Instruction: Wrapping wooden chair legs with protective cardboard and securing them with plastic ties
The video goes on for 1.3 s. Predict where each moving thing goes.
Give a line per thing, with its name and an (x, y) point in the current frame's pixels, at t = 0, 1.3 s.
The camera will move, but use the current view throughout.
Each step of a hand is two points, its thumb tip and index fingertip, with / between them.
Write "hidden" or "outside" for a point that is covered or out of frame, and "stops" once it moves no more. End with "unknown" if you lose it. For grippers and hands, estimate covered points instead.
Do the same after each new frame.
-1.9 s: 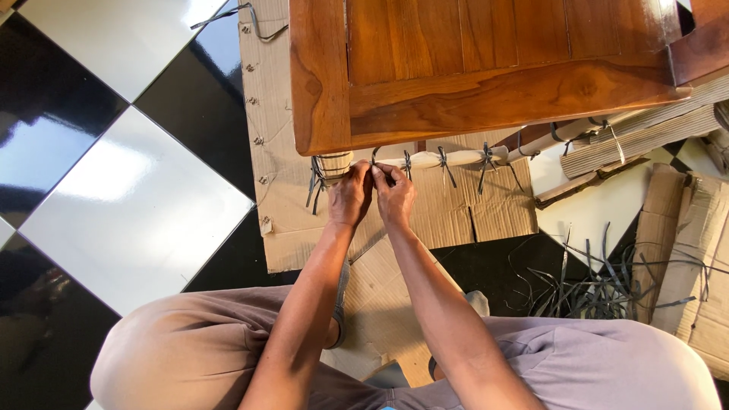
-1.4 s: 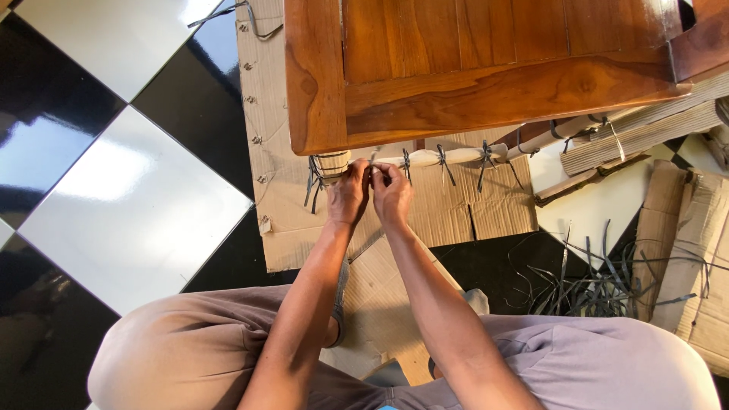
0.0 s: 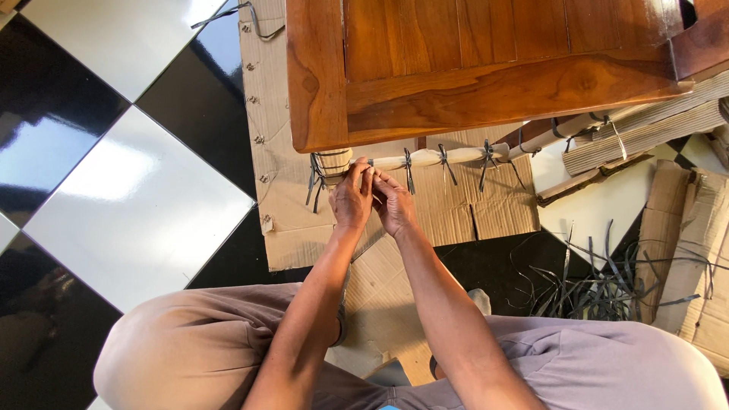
right hand: (374, 178)/(373, 170) (366, 226)/(366, 227)

